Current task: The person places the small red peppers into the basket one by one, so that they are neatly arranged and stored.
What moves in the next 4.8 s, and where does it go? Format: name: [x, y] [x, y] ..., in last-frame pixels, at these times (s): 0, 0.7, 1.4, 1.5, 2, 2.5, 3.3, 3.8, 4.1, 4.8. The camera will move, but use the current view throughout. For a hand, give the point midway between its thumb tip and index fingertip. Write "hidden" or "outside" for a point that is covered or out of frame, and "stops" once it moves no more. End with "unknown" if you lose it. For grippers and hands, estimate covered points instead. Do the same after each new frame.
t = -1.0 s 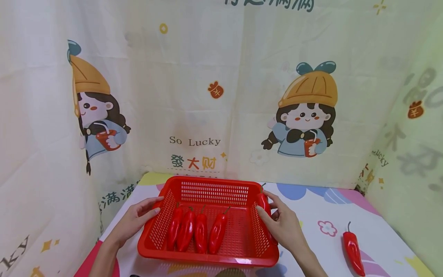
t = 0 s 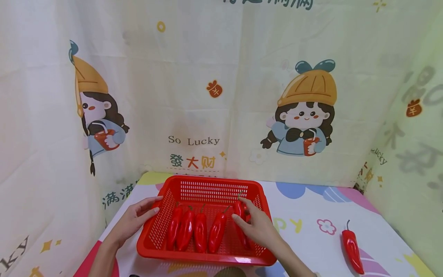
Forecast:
small red pepper: [242, 223] [233, 228] [227, 231] stops
right hand: [234, 212] [229, 217] [229, 218] [229, 213] [245, 212] [253, 216] [270, 222] [282, 223] [293, 222] [319, 219]

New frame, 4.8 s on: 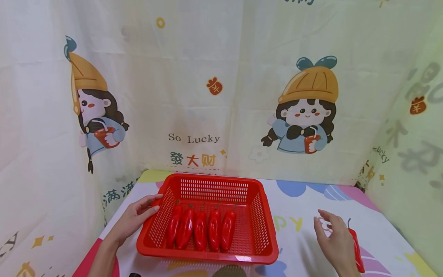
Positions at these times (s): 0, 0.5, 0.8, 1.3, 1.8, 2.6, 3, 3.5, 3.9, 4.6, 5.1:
small red pepper: [355, 249] [355, 249] [355, 249] [354, 247] [354, 247] [353, 246] [348, 240] [340, 234] [329, 229] [310, 225] [300, 220]
right hand: [319, 217] [340, 219] [349, 222] [356, 233] [354, 237] [353, 241] [347, 233] [336, 228] [325, 223] [306, 218] [294, 213]

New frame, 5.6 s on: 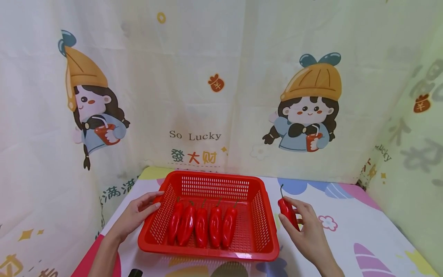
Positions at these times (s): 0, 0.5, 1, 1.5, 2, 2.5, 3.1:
small red pepper: [289, 216] [275, 216] [260, 216] [255, 215] [250, 222] [246, 227] [246, 227]
right hand: [282, 208] [268, 208] [253, 210] [249, 207] [251, 204] [251, 206] [255, 214]

